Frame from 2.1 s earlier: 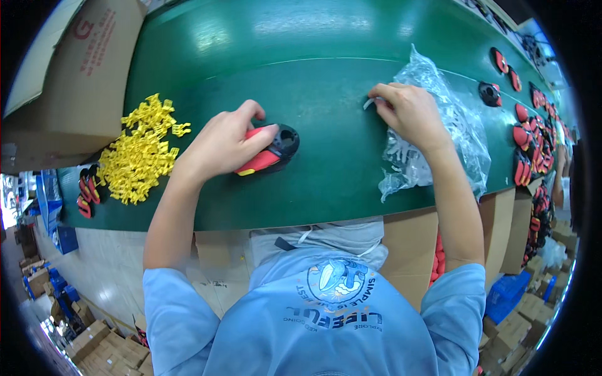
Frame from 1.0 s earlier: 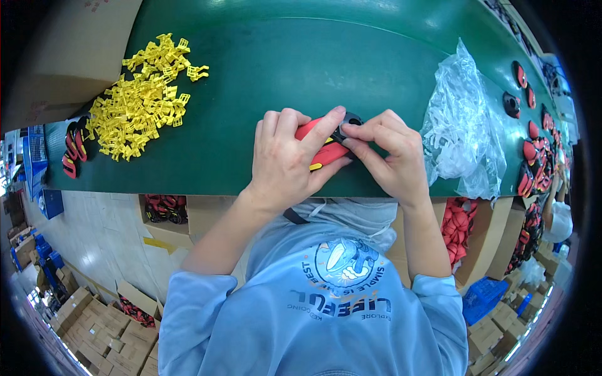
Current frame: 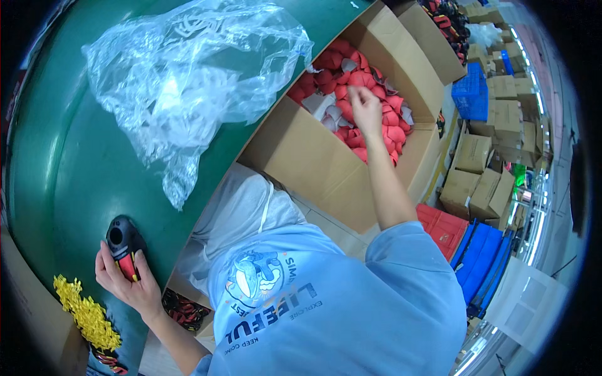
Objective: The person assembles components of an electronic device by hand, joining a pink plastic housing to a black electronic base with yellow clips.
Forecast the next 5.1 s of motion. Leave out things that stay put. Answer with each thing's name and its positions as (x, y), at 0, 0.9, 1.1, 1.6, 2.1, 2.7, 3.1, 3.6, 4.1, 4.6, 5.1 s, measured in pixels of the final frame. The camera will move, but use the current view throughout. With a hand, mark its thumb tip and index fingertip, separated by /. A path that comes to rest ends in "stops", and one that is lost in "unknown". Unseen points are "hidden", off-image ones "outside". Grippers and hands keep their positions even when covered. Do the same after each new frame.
black and pink mouse base: (125, 247) (124, 257) (137, 242) (139, 238) (125, 255) (137, 259) (150, 252) (150, 242) (140, 238) (134, 246) (136, 246)
pink curved housing cover: hidden (337, 119) (222, 191) (100, 208) (104, 219) (127, 228) (155, 229) (149, 225) (136, 214) (136, 222) (127, 235)
small translucent plastic insert: hidden hidden hidden (140, 230) hidden hidden hidden hidden hidden (133, 242) (131, 237)
left hand: (132, 252)/(101, 241) (132, 260)/(101, 248) (149, 249)/(116, 233) (157, 240)/(116, 227) (128, 244)/(115, 226) (121, 238)/(117, 225) (170, 246)/(132, 232) (172, 242)/(139, 225) (162, 235)/(111, 222) (161, 242)/(106, 225) (165, 236)/(97, 227)
right hand: (342, 91)/(343, 91) (351, 111)/(340, 108) (242, 171)/(221, 176) (117, 218)/(109, 217) (101, 213)/(93, 205) (142, 220)/(101, 203) (161, 211)/(137, 207) (152, 221)/(133, 208) (132, 210)/(124, 196) (119, 209)/(120, 212) (131, 237)/(117, 233)

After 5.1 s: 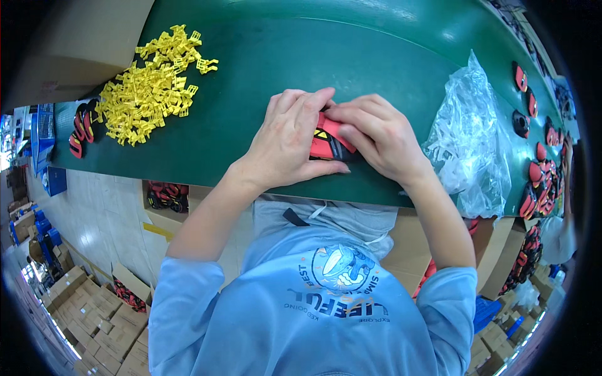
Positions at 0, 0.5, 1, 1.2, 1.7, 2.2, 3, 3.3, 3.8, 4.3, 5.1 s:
black and pink mouse base: (323, 141) (327, 131) (330, 134) (330, 135) (331, 132) (329, 135) (328, 131) (330, 133) (313, 124) hidden hidden
pink curved housing cover: (338, 130) (367, 137) (374, 131) (355, 136) (361, 130) (355, 134) (349, 132) (354, 133) (344, 122) hidden hidden
black and pink mouse base: (89, 121) (89, 121) (89, 121) (89, 121) (89, 121) (89, 121) (89, 121) (89, 121) (89, 121) (89, 121) (73, 123)
left hand: (339, 168)/(334, 90) (328, 154)/(328, 93) (329, 157)/(331, 102) (330, 157)/(332, 101) (329, 154)/(333, 99) (330, 158)/(333, 102) (340, 152)/(346, 111) (341, 158)/(344, 104) (311, 146)/(312, 83) unknown
right hand: (338, 136)/(333, 116) (373, 108)/(372, 85) (370, 90)/(357, 89) (353, 108)/(354, 96) (356, 151)/(358, 105) (356, 154)/(356, 117) (411, 101)/(395, 109) (475, 77)/(445, 121) (420, 102)/(404, 123) (407, 113)/(397, 136) (496, 176)/(493, 176)

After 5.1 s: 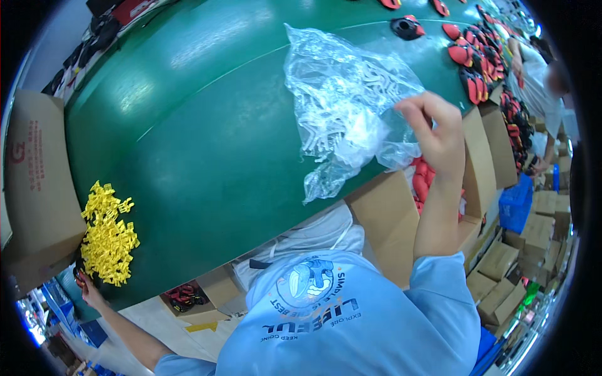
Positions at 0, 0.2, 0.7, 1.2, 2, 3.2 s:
black and pink mouse base: (81, 279) (86, 265) (194, 216) (237, 185) (248, 184) (226, 178)
left hand: (87, 269)/(83, 270) (85, 268)/(86, 274) (195, 240)/(160, 223) (237, 202)/(212, 176) (259, 199)/(239, 161) (224, 191)/(205, 156)
right hand: (397, 110)/(398, 111) (396, 79)/(396, 75) (388, 74)/(389, 67) (388, 62)/(392, 56) (259, 177)/(259, 169) (402, 183)/(408, 182)

